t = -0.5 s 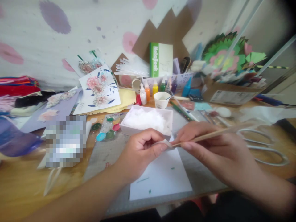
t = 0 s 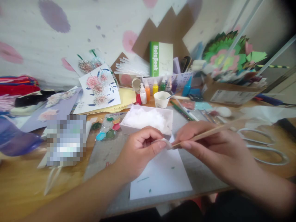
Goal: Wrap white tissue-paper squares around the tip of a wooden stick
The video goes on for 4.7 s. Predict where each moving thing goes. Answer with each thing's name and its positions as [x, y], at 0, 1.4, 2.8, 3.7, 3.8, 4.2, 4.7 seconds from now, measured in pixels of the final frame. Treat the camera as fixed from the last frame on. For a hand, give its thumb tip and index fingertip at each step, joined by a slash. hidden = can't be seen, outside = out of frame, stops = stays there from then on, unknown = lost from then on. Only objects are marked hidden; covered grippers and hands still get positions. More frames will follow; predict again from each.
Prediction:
flat wooden stick: [208, 133] [186, 104] [212, 124] [204, 130] [203, 129] [206, 134] [207, 138]
small white tissue-paper square: [166, 144] [131, 119] [163, 144] [164, 151] [163, 150] [163, 146] [159, 145]
left hand: [166, 142]/[163, 144] [132, 118]/[134, 118] [170, 149]/[154, 147] [169, 155]/[169, 133] [169, 155]/[168, 133] [174, 154]/[165, 148] [165, 140]/[162, 148]
right hand: [179, 141]/[180, 147] [172, 108]/[173, 112] [189, 133]/[186, 130] [179, 139]/[178, 139] [181, 139]/[180, 139] [182, 140]/[179, 142] [185, 140]/[183, 142]

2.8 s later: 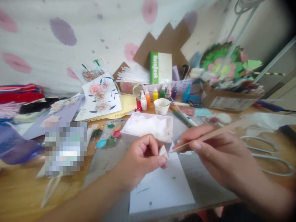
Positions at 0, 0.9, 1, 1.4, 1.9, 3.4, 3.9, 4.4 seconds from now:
flat wooden stick: [210, 135] [203, 140] [202, 139] [205, 144] [205, 149] [201, 150] [165, 161] [142, 169]
small white tissue-paper square: [163, 153] [164, 160] [163, 159] [163, 155] [159, 155] [158, 154] [162, 152] [132, 186]
left hand: [170, 159]/[154, 157] [169, 165]/[169, 141] [170, 165]/[168, 141] [175, 164]/[166, 157] [165, 150]/[162, 158] [165, 149]/[160, 156] [176, 157]/[169, 152] [146, 188]/[139, 184]
right hand: [188, 143]/[185, 140] [179, 149]/[178, 149] [181, 149]/[180, 149] [182, 150]/[179, 152] [184, 151]/[183, 153] [182, 152]/[183, 156] unknown

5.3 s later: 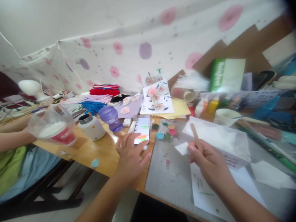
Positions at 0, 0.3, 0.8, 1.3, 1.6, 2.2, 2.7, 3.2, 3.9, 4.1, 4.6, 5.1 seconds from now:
left hand: [146, 151]/[148, 144] [137, 145]/[137, 138] [139, 145]/[140, 139] [133, 140]/[134, 135] [129, 138]/[132, 135] [129, 138]/[133, 133] [136, 125]/[138, 120] [135, 125]/[136, 122] [129, 131]/[134, 130] [129, 133]/[133, 130] [134, 126]/[137, 121] [132, 126]/[135, 121]

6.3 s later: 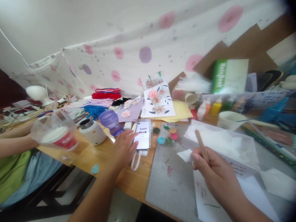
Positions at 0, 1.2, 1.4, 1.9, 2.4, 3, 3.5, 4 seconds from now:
left hand: [135, 140]/[138, 134] [132, 142]/[134, 138] [131, 143]/[133, 138] [141, 155]/[147, 148] [133, 146]/[136, 139] [133, 147]/[137, 142] [138, 149]/[142, 144] [130, 143]/[133, 137]

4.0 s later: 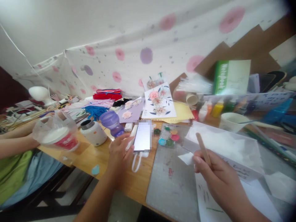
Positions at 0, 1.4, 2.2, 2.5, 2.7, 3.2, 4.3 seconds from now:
left hand: [131, 144]/[134, 138] [137, 155]/[143, 150] [141, 152]/[145, 144] [145, 151]/[148, 143] [145, 150]/[148, 142] [139, 151]/[142, 143] [144, 156]/[147, 149]

